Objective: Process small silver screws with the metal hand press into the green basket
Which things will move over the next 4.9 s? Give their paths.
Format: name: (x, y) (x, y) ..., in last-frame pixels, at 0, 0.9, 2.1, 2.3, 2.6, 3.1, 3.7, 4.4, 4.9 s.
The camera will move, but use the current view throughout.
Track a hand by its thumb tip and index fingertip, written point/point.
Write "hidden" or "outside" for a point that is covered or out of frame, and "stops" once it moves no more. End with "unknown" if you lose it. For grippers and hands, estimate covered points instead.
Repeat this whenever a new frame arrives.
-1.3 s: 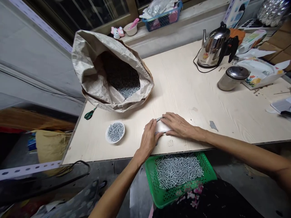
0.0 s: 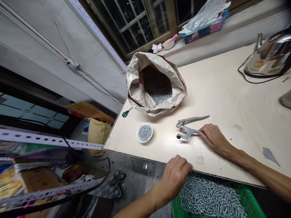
silver metal hand press: (189, 129) (185, 136) (184, 137) (184, 138) (183, 140) (185, 145) (188, 147) (191, 148) (198, 145)
small silver screw: hidden (142, 132) (177, 144) (178, 144) (177, 148) (180, 155) (182, 157) (183, 157) hidden
left hand: (189, 166)/(190, 165) (143, 132)/(144, 134) (178, 143)/(177, 145) (178, 144)/(177, 146) (177, 146)/(175, 150) (180, 154)/(178, 159) (182, 156)/(182, 161) (183, 156)/(182, 161) (197, 153)/(201, 140)
right hand: (200, 134)/(200, 135) (196, 138)/(196, 139) (197, 138)/(197, 142) (197, 138)/(197, 142) (195, 138)/(196, 142) (191, 141)/(187, 131) (191, 141)/(190, 129) (200, 156)/(198, 135) (204, 154)/(200, 142)

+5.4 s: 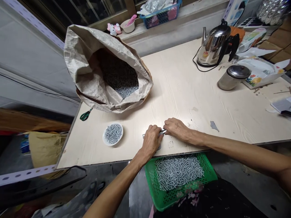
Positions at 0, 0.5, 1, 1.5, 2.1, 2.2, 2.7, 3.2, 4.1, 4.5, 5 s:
silver metal hand press: (162, 132) (154, 135) (154, 137) (156, 129) (156, 127) (157, 126) (156, 127) (154, 131) (154, 132) (154, 133) (155, 137)
small silver screw: hidden hidden (148, 145) (147, 143) (145, 153) hidden hidden hidden hidden hidden hidden
left hand: (162, 133)/(163, 133) (138, 139)/(139, 141) (147, 145)/(145, 149) (146, 141)/(146, 142) (144, 152)/(146, 148) (118, 140)/(121, 138) (109, 128)/(112, 129) (152, 147)/(157, 145) (149, 142)/(149, 143) (151, 142)/(151, 143) (155, 145)/(153, 152)
right hand: (165, 131)/(167, 131) (163, 139)/(161, 134) (159, 136)/(161, 137) (161, 129)/(163, 130) (162, 128)/(163, 128) (162, 128)/(163, 128) (162, 127)/(163, 128) (160, 132)/(162, 131) (161, 135)/(161, 132) (165, 131)/(163, 134) (163, 135)/(165, 135)

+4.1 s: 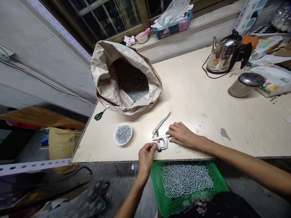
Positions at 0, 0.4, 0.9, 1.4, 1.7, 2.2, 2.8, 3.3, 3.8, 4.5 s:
silver metal hand press: (162, 134) (162, 136) (163, 139) (165, 140) (164, 140) (171, 136) (162, 141) (162, 141) (163, 131) (163, 131)
small silver screw: (156, 145) (159, 144) (160, 149) (161, 151) (161, 152) hidden hidden hidden hidden hidden
left hand: (157, 143)/(157, 145) (159, 144)/(159, 146) (163, 148)/(160, 154) (163, 150)/(159, 157) (162, 151)/(159, 158) (172, 141)/(171, 133) (177, 151)/(177, 141) (158, 148)/(155, 148) (158, 157)/(159, 157) (125, 134)/(126, 135)
right hand: (169, 138)/(169, 135) (173, 135)/(171, 138) (171, 138)/(173, 139) (179, 144)/(167, 123) (178, 142)/(172, 128) (177, 140)/(175, 133) (174, 131)/(171, 128) (171, 136)/(169, 133) (172, 132)/(172, 133) (172, 131)/(172, 133)

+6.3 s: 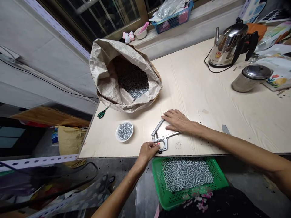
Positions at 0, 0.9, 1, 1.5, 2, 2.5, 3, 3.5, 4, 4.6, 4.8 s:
silver metal hand press: (162, 136) (170, 132) (171, 132) (165, 135) (161, 135) (163, 130) (163, 130) (163, 129) (162, 130) (163, 133) (164, 136)
small silver screw: hidden hidden hidden hidden hidden hidden hidden (146, 135) (159, 138) (160, 142) (161, 146)
left hand: (160, 146)/(158, 150) (173, 137)/(171, 124) (172, 135)/(172, 124) (165, 132)/(163, 124) (154, 145)/(153, 148) (126, 132)/(128, 134) (125, 130)/(126, 131) (145, 136)/(146, 135) (160, 138)/(159, 139) (163, 142)/(160, 147) (165, 146)/(160, 151)
right hand: (166, 127)/(162, 118) (176, 137)/(172, 128) (177, 138)/(173, 128) (174, 138)/(169, 125) (170, 133)/(172, 134) (172, 130)/(173, 131) (172, 129)/(173, 130) (172, 129)/(174, 130) (173, 129)/(173, 131) (172, 130)/(174, 132) (172, 140)/(168, 125)

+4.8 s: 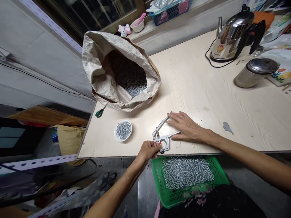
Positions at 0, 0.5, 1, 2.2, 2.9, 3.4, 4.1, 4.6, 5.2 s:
silver metal hand press: (163, 135) (163, 135) (170, 131) (164, 132) stops
small silver screw: hidden hidden hidden hidden hidden (119, 128) (133, 132) (145, 135) (152, 135)
left hand: (164, 145)/(160, 150) (165, 146)/(160, 152) (173, 134)/(171, 122) (156, 152)/(156, 155) (121, 129)/(123, 128) (118, 131)/(121, 128) (138, 139)/(141, 140) (145, 135)/(145, 135) (154, 133)/(152, 134)
right hand: (171, 139)/(167, 124) (175, 137)/(169, 122) (175, 135)/(171, 125) (175, 129)/(173, 131) (174, 129)/(173, 131) (174, 129)/(173, 131) (174, 129)/(173, 130) (164, 130)/(161, 127) (150, 131)/(153, 134)

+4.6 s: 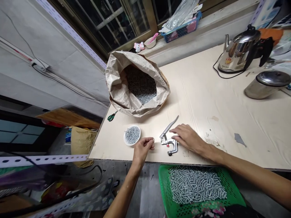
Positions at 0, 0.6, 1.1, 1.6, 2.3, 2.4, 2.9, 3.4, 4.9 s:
small silver screw: (153, 140) (160, 140) (157, 146) (163, 145) (165, 147) (165, 147) (166, 148) (166, 149) (168, 153)
left hand: (154, 140)/(154, 140) (162, 139)/(160, 139) (158, 145)/(156, 145) (165, 145)/(164, 148) (167, 145)/(165, 149) (167, 145)/(165, 149) (169, 148)/(166, 150) (169, 149)/(166, 151) (170, 153)/(167, 156)
right hand: (172, 136)/(170, 133) (159, 137)/(162, 140) (143, 129)/(145, 134) (181, 139)/(181, 139) (181, 137)/(182, 141) (181, 138)/(182, 142) (180, 137)/(181, 140) (181, 139)/(182, 142) (179, 141)/(180, 140)

